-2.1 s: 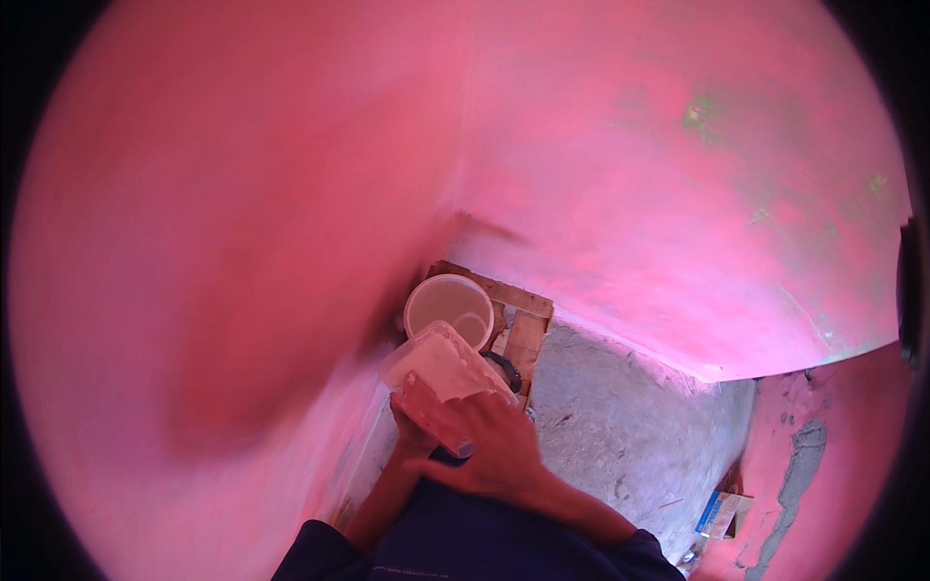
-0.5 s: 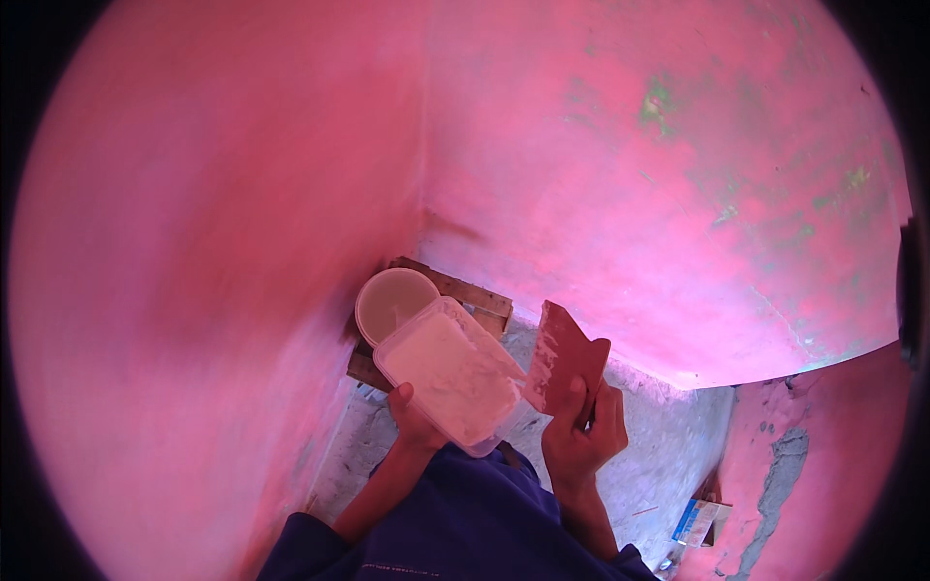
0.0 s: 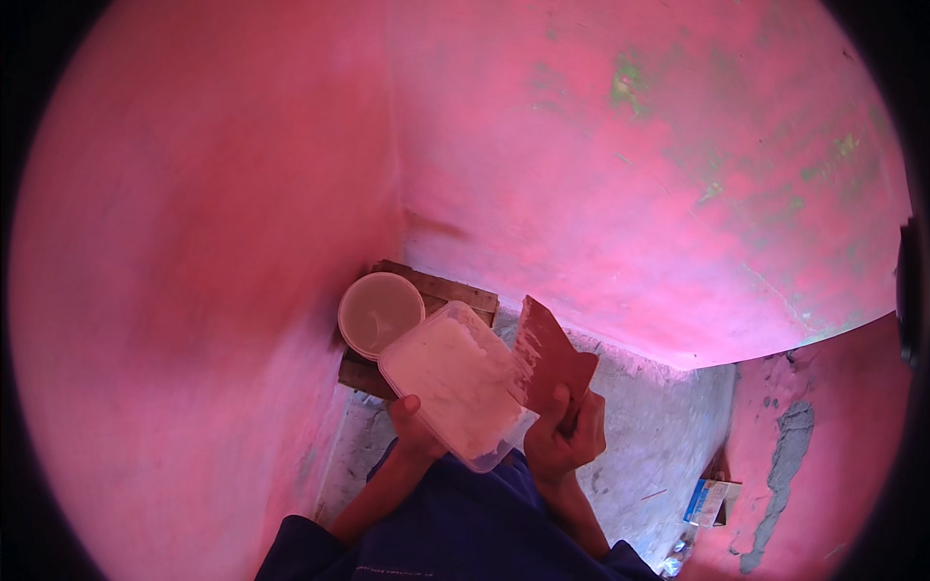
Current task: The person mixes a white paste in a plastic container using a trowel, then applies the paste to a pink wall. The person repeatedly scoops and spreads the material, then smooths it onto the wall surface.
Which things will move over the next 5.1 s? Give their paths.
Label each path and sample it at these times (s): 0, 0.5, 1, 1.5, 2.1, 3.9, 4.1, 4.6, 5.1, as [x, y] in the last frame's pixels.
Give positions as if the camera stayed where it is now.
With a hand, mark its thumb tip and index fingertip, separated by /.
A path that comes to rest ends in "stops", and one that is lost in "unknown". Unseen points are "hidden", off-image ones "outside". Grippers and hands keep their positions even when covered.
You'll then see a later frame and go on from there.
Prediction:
flat red scraper trowel: [551, 360] [540, 359] [534, 363] [527, 362] [496, 369] [478, 390] [478, 399] [466, 394] [489, 382]
right hand: [565, 386]/[567, 383] [557, 381]/[562, 376] [551, 384]/[556, 380] [544, 377]/[550, 369] [514, 384]/[518, 373] [482, 408]/[487, 399] [488, 412]/[498, 407] [477, 407]/[491, 401] [500, 397]/[515, 392]

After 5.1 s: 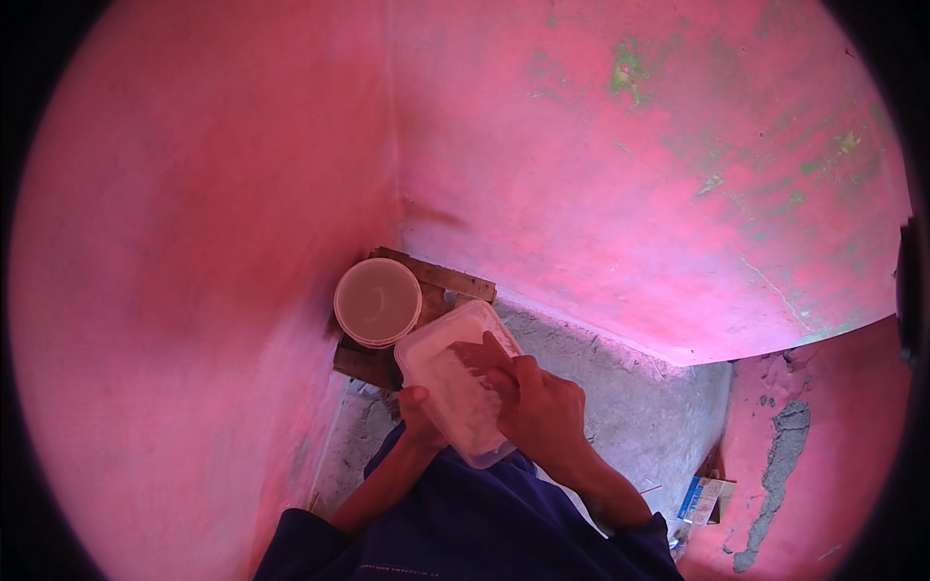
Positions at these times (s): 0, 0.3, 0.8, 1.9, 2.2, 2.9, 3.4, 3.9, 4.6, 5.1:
flat red scraper trowel: [485, 363] [509, 366] [497, 372] [480, 364] [517, 360] [483, 382] [468, 382] [515, 367] [477, 392] [473, 392]
left hand: [417, 391]/[468, 344] [420, 394]/[470, 341] [424, 392]/[470, 343] [425, 392]/[469, 339] [426, 393]/[476, 338] [419, 392]/[469, 351] [415, 398]/[470, 353] [425, 400]/[475, 347] [418, 397]/[473, 356] [415, 406]/[473, 367]
right hand: [496, 379]/[512, 374] [527, 380]/[535, 381] [498, 380]/[508, 377] [492, 377]/[504, 376] [527, 372]/[538, 370] [490, 398]/[498, 387] [480, 394]/[495, 390] [525, 376]/[537, 377] [491, 407]/[506, 396] [483, 406]/[496, 400]

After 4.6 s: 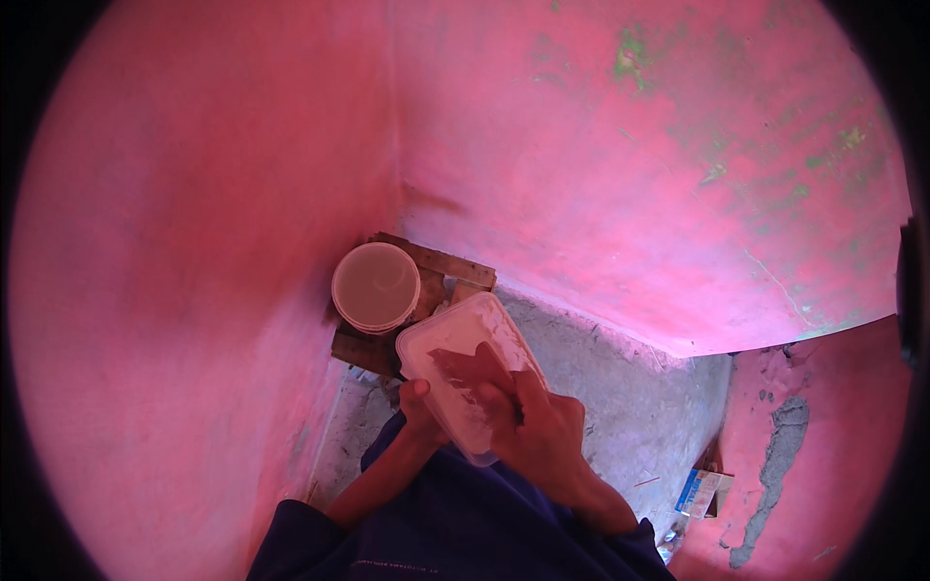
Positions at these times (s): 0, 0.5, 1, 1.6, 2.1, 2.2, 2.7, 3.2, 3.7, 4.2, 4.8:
flat red scraper trowel: [475, 376] [471, 377] [529, 366] [492, 357] [472, 377] [471, 373] [494, 357] [512, 354] [494, 364] [482, 369] [510, 357]
right hand: [489, 392]/[505, 381] [481, 391]/[495, 385] [539, 384]/[548, 378] [499, 369]/[512, 367] [485, 389]/[499, 383] [482, 388]/[496, 382] [504, 371]/[520, 365] [522, 366]/[532, 367] [504, 377]/[518, 374] [491, 382]/[507, 377] [523, 368]/[537, 363]

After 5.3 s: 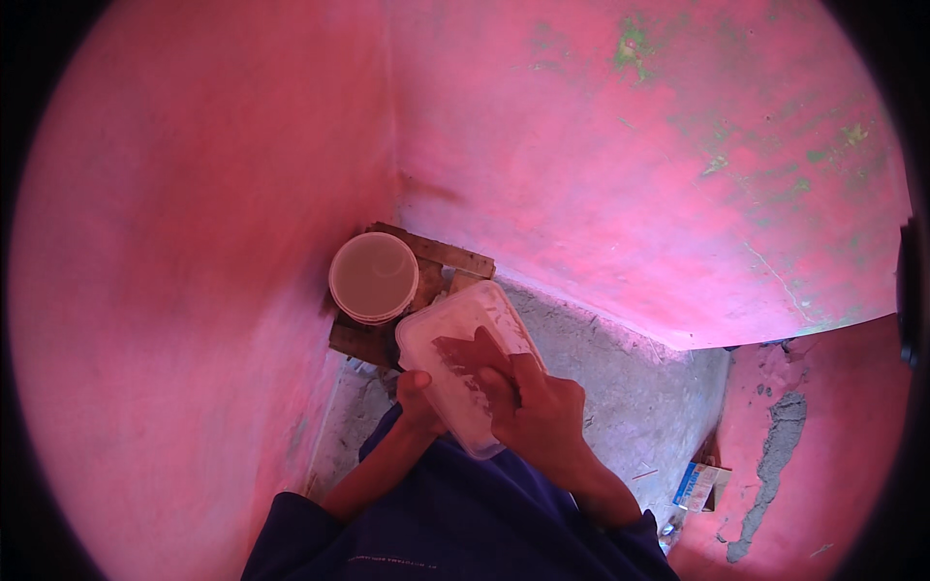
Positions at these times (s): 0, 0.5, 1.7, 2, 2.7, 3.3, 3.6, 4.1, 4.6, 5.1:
flat red scraper trowel: [475, 362] [514, 339] [512, 345] [525, 344] [510, 352] [525, 348] [508, 343] [482, 365] [480, 359] [498, 354]
right hand: [495, 373]/[509, 368] [530, 354]/[542, 347] [524, 357]/[538, 354] [535, 356]/[550, 353] [524, 366]/[539, 363] [534, 362]/[546, 357] [519, 357]/[533, 358] [498, 386]/[511, 377] [494, 373]/[510, 372] [512, 369]/[526, 367]

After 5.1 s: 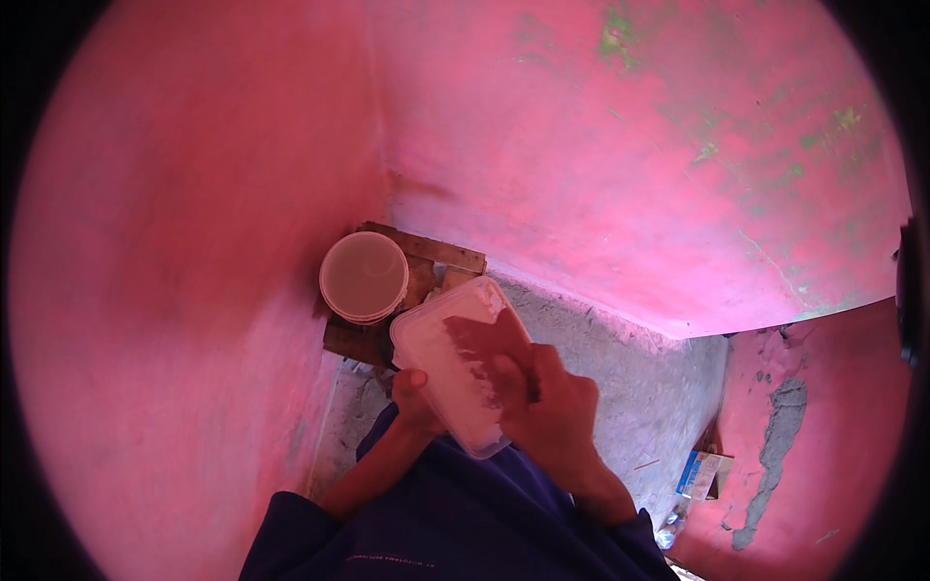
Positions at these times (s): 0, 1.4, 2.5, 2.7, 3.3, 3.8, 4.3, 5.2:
flat red scraper trowel: [490, 349] [465, 344] [469, 359] [487, 349] [480, 340] [474, 338] [449, 342] [484, 339]
right hand: [505, 363]/[519, 361] [477, 361]/[483, 355] [488, 372]/[499, 367] [497, 366]/[511, 361] [491, 357]/[507, 352] [486, 355]/[500, 350] [461, 361]/[477, 353] [492, 356]/[508, 355]

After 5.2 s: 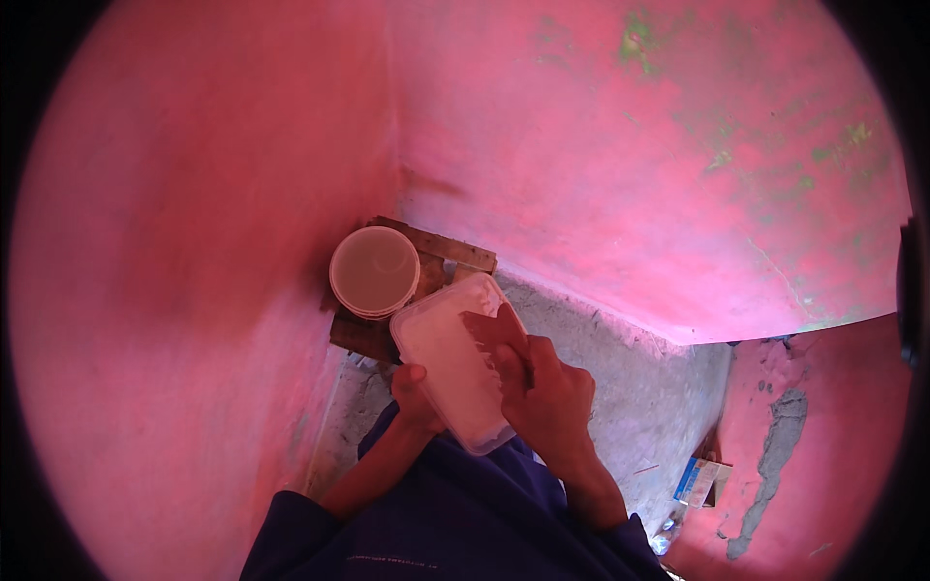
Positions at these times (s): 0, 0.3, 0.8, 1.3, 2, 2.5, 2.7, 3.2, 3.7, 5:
flat red scraper trowel: [497, 338] [475, 351] [483, 348] [517, 341] [476, 349] [482, 346] [495, 336] [525, 325] [490, 340] [495, 343]
right hand: [504, 355]/[520, 355] [486, 366]/[503, 362] [494, 364]/[512, 361] [527, 358]/[541, 356] [495, 364]/[506, 357] [497, 359]/[515, 359] [503, 353]/[522, 348] [536, 343]/[547, 342] [500, 359]/[517, 355] [507, 359]/[522, 357]

